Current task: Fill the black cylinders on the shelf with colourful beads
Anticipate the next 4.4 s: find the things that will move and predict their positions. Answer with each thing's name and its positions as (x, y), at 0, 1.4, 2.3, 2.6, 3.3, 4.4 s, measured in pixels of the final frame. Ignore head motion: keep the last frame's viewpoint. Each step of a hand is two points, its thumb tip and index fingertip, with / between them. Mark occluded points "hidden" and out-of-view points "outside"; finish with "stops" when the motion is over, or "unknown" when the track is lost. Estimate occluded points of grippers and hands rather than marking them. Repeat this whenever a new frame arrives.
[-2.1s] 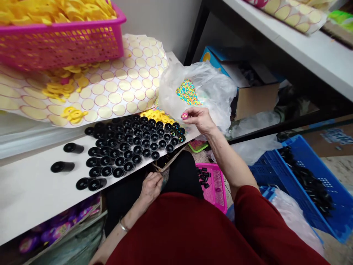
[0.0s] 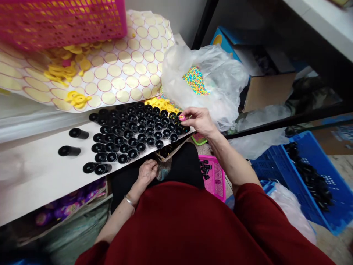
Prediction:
small pink scoop cap: (182, 118) (203, 87) (183, 131) (179, 133) (185, 127) (204, 85)
left hand: (157, 164)/(159, 167) (157, 163)/(158, 166) (158, 165)/(159, 168) (157, 165)/(159, 168) (165, 164)/(165, 166) (174, 166)/(175, 162)
right hand: (181, 121)/(182, 117) (197, 87)/(201, 88) (181, 134)/(182, 132) (178, 133)/(177, 136) (185, 125)/(182, 128) (201, 89)/(204, 85)

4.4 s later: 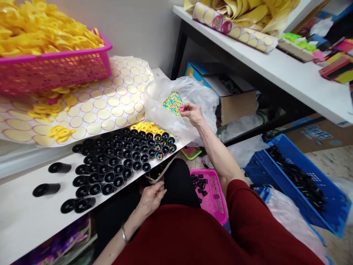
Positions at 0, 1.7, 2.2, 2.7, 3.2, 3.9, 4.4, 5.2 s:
small pink scoop cap: (181, 110) (177, 113) (184, 110) (157, 161) (163, 153) (170, 144) (161, 143) (173, 124)
left hand: (164, 189)/(166, 184) (150, 191)/(152, 191) (151, 191)/(152, 191) (152, 194)/(153, 193) (150, 187)/(152, 183) (155, 170)/(156, 159) (149, 168)/(151, 158) (147, 199)/(151, 194)
right hand: (179, 113)/(182, 109) (178, 113)/(176, 113) (182, 113)/(184, 110) (156, 163)/(156, 163) (147, 169)/(148, 170) (169, 147)/(168, 143) (160, 144)/(161, 141) (169, 109)/(173, 113)

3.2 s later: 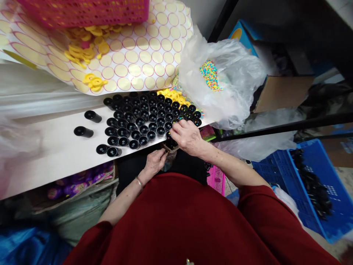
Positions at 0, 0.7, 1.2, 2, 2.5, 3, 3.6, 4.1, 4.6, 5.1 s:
small pink scoop cap: (189, 122) (197, 115) (188, 113) (206, 94) (218, 80) (182, 105) (198, 91) (209, 81) (211, 78) (182, 109)
left hand: (166, 153)/(166, 151) (175, 138)/(178, 128) (169, 135)/(173, 127) (163, 162)/(168, 158) (152, 159)/(155, 155) (157, 155)/(157, 156) stops
right hand: (171, 134)/(170, 136) (196, 117)/(195, 114) (186, 113)/(187, 111) (198, 79)/(203, 84) (214, 80)/(219, 79) (180, 108)/(178, 107) (180, 102)/(176, 106) (205, 82)/(205, 83) (207, 79)/(211, 77) (181, 109)/(179, 110)

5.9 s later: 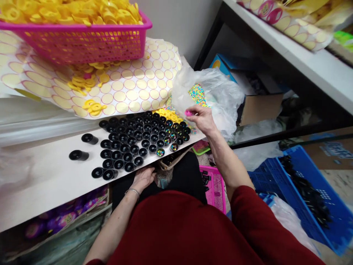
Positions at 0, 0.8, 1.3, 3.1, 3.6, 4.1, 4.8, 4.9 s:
small pink scoop cap: (189, 113) (206, 101) (197, 126) hidden (205, 100) (180, 124) (192, 111) (193, 110)
right hand: (188, 114)/(185, 113) (203, 103)/(206, 100) (192, 132)/(195, 123) (192, 102)/(195, 105) (201, 103)/(204, 101) (178, 129)/(180, 124) (157, 146)/(156, 148) (157, 146)/(156, 148)

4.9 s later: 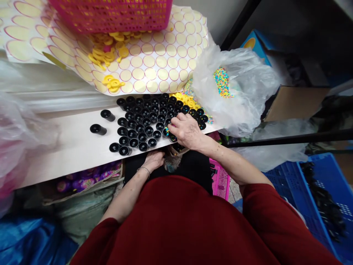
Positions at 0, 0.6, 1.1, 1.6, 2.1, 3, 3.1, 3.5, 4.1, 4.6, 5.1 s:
small pink scoop cap: (214, 95) (222, 88) (220, 89) (217, 100) (192, 115) (185, 117) (180, 116) (189, 107) (216, 84) (230, 86) (187, 116)
right hand: (171, 129)/(169, 132) (219, 90)/(216, 89) (216, 89)/(219, 88) (212, 105)/(215, 100) (191, 117)/(189, 119) (185, 117)/(182, 120) (184, 116)/(179, 119) (194, 105)/(189, 107) (211, 83)/(215, 86) (226, 89)/(229, 86) (186, 116)/(184, 119)

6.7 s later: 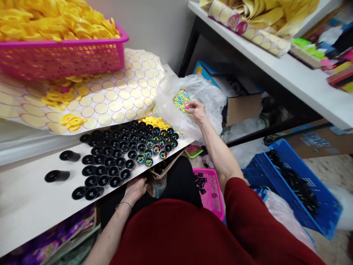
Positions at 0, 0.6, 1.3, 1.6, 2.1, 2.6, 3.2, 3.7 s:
small pink scoop cap: (188, 107) (158, 126) (155, 124) (154, 132) (168, 116) (175, 111) (184, 106) (150, 121)
right hand: (184, 109)/(187, 106) (157, 130)/(158, 126) (153, 126)/(153, 127) (154, 133)/(153, 137) (165, 117)/(164, 117) (174, 107)/(179, 107) (181, 110)/(185, 106) (149, 124)/(148, 125)

